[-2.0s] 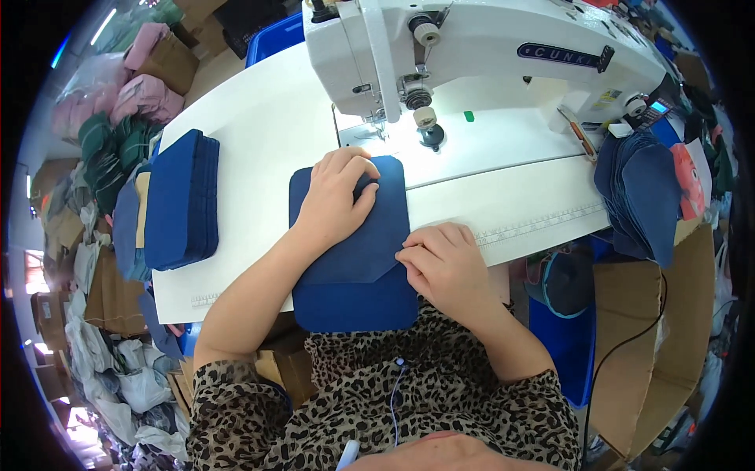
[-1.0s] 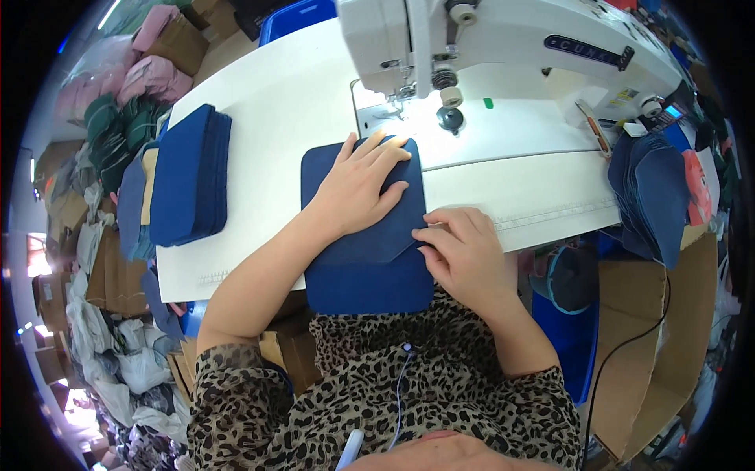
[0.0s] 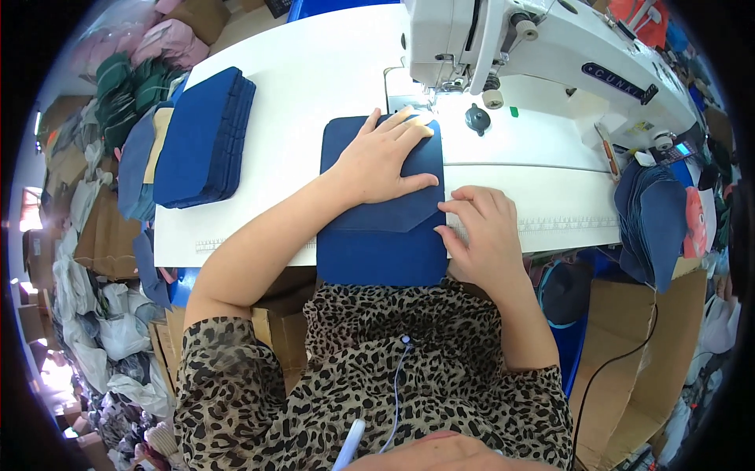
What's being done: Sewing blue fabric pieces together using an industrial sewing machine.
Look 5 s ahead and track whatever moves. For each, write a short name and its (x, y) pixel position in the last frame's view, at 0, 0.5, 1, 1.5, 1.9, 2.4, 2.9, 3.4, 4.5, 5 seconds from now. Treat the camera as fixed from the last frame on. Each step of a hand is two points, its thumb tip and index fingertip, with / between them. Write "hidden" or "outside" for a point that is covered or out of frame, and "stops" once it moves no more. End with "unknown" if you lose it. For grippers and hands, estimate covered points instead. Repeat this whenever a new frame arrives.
blue fabric panel with grey-blue pocket layer: (382, 203) (384, 195) (384, 195) (384, 189) (385, 180) (384, 184) (386, 185) (388, 160) (387, 118) (389, 118)
left hand: (430, 180)/(428, 134) (432, 172)/(431, 122) (425, 166)/(426, 128) (428, 159)/(431, 123) (429, 150)/(430, 108) (428, 187)/(434, 145) (429, 193)/(430, 158) (425, 164)/(430, 131) (422, 114)/(411, 82) (426, 115)/(412, 80)
right hand: (444, 232)/(448, 210) (446, 223)/(449, 200) (446, 223)/(451, 201) (446, 221)/(448, 193) (445, 213)/(449, 185) (451, 210)/(454, 187) (463, 206)/(450, 190) (462, 178)/(448, 161) (458, 164)/(449, 147) (461, 164)/(452, 150)

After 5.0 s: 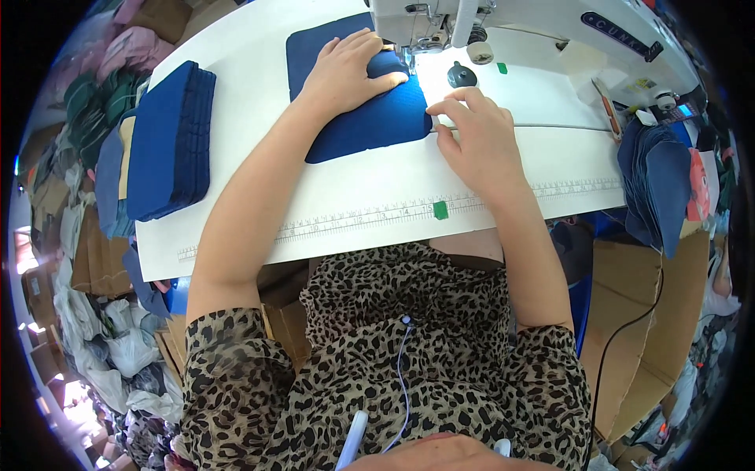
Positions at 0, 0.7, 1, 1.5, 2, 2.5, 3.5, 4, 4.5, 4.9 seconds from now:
blue fabric panel with grey-blue pocket layer: (360, 88) (370, 186) (385, 177) (395, 166) (398, 170) stops
left hand: (400, 80)/(381, 46) (413, 188)/(414, 138) (420, 156)/(416, 105) (430, 146)/(420, 93) (431, 147)/(420, 94) (433, 149)/(421, 95) (434, 151)/(421, 96) (437, 151)/(424, 95) (437, 155)/(423, 99) (437, 149)/(423, 93)
right hand: (444, 129)/(433, 115) (454, 113)/(452, 107) (461, 115)/(458, 103) (454, 121)/(457, 101) (454, 122)/(455, 103) (455, 123)/(457, 104) (472, 75)/(472, 78) (477, 55)/(472, 53) (474, 58)/(465, 56) (471, 65)/(474, 61)

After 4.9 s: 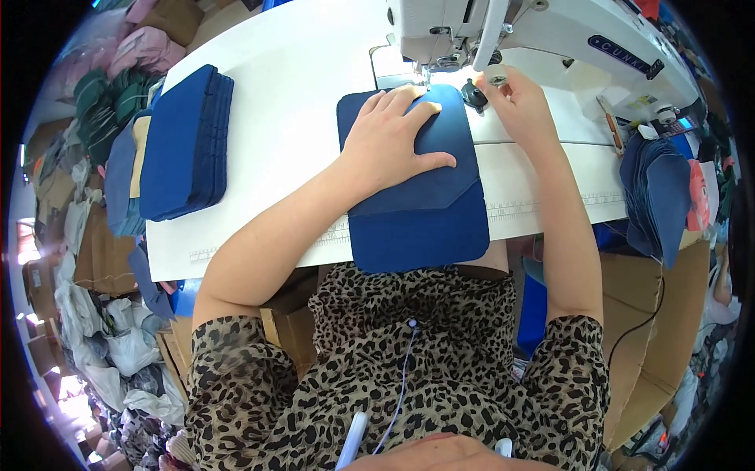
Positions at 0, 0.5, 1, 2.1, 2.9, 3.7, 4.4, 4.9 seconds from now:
blue fabric panel with grey-blue pocket layer: (413, 179) (409, 174) (407, 167) (402, 79) (403, 83) (374, 167) (366, 175) (307, 240)
left hand: (446, 159)/(434, 106) (415, 203)/(430, 179) (411, 208)/(432, 195) (402, 96)/(410, 87) (405, 100)/(413, 86) (381, 216)/(380, 187) (367, 137)/(325, 80) (269, 229)/(262, 204)
right hand: (479, 80)/(482, 77) (474, 199)/(455, 192) (473, 197)/(456, 192) (467, 108)/(438, 91) (464, 110)/(442, 93) (455, 131)/(442, 134) (434, 148)/(442, 140) (442, 134)/(450, 129)

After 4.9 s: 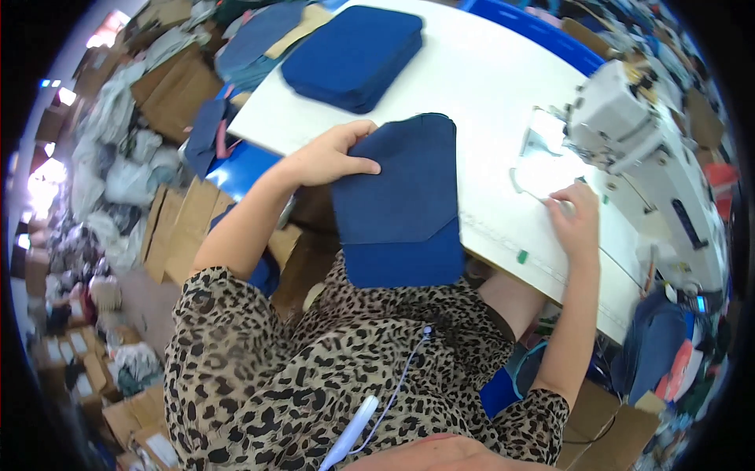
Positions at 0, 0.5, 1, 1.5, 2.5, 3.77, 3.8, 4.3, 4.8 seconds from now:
blue fabric panel with grey-blue pocket layer: (399, 203) (233, 258) (249, 251) (249, 251) (249, 251) hidden hidden hidden hidden
bright blue rounded fabric panel: (352, 51) (352, 51) (352, 51) (369, 53) (367, 53) (488, 204) (493, 208) (511, 221) (515, 221)
grey-blue fabric pocket piece: (656, 351) (656, 351) (656, 351) (656, 351) (656, 351) (656, 351) (656, 351) (658, 355) (560, 231)
left hand: (378, 171)/(385, 146) (213, 242)/(216, 233) (322, 108)/(320, 84) (346, 91)/(347, 82) (369, 83)/(350, 77) (492, 206)/(518, 163) (498, 211)/(524, 168) (523, 188)/(536, 166) (539, 178)/(547, 158)
right hand: (549, 202)/(558, 202) (554, 199)/(558, 197) (554, 205)/(560, 202) (555, 199)/(560, 201) (554, 200)/(559, 201) (639, 328)/(648, 331) (643, 339)/(653, 343) (649, 329)/(651, 328) (507, 258)/(514, 254)

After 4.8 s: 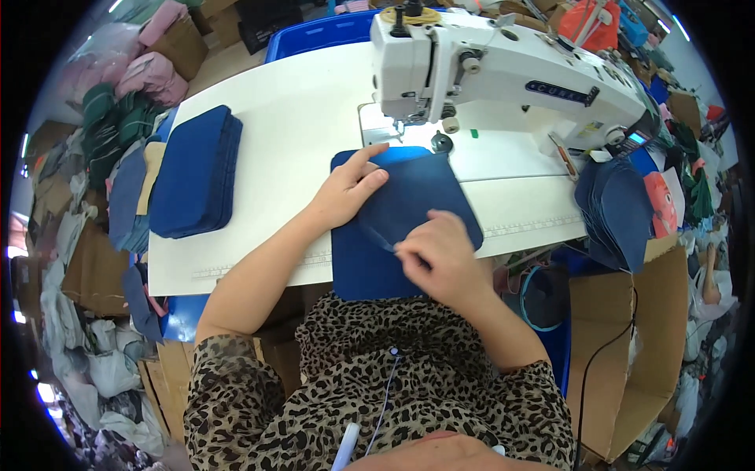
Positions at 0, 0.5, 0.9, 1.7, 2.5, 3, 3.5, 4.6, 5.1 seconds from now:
bright blue rounded fabric panel: (387, 224) (370, 233) (370, 233) (352, 209) (356, 209) (357, 210) (355, 211) (355, 202) (354, 201)
grey-blue fabric pocket piece: (419, 205) (395, 217) (392, 219) (349, 218) (357, 223) (359, 224) (355, 225) (356, 217) (355, 217)
left hand: (384, 173)/(386, 150) (381, 181)/(385, 160) (370, 173)/(373, 164) (343, 166)/(341, 164) (361, 169)/(353, 169) (361, 170)/(354, 169) (366, 172)/(375, 167) (389, 186)/(384, 162) (389, 184)/(383, 159)
right hand: (403, 257)/(403, 251) (456, 266)/(448, 243) (453, 261)/(448, 253) (409, 251)/(407, 246) (419, 262)/(417, 256) (419, 264)/(415, 257) (422, 265)/(417, 259) (430, 252)/(420, 249) (433, 251)/(426, 250)

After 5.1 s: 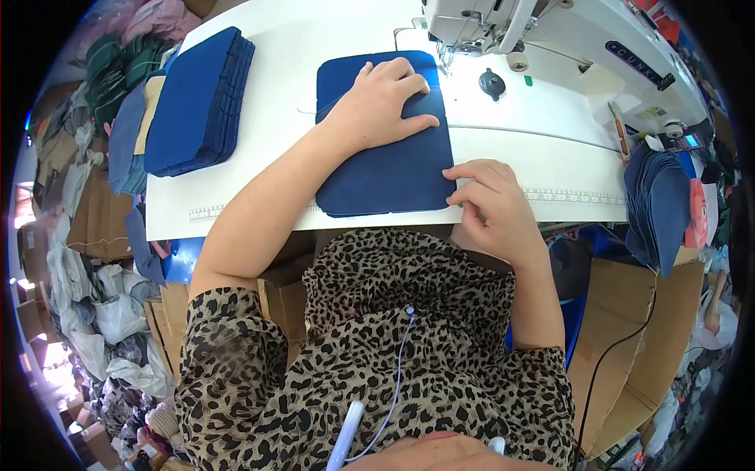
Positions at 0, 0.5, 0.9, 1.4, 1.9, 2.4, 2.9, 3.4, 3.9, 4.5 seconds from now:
bright blue rounded fabric panel: (383, 134) (384, 133) (384, 135) (385, 132) (391, 121) (392, 112) (390, 113) (390, 105) (392, 84) (384, 45)
grey-blue fabric pocket piece: (383, 153) (383, 152) (383, 153) (384, 150) (390, 135) (393, 126) (391, 128) (390, 118) (391, 97) (384, 57)
left hand: (425, 119)/(421, 91) (428, 119)/(420, 90) (428, 119)/(419, 90) (433, 128)/(421, 86) (439, 125)/(438, 86) (443, 118)/(436, 78) (440, 119)/(436, 75) (438, 123)/(432, 78) (435, 140)/(437, 97) (434, 86)/(425, 49)
right hand: (470, 204)/(462, 202) (475, 201)/(462, 192) (472, 201)/(461, 197) (467, 200)/(462, 199) (470, 205)/(461, 196) (467, 192)/(460, 182) (468, 191)/(458, 179) (472, 182)/(461, 171) (477, 155)/(461, 141) (468, 111)/(451, 94)

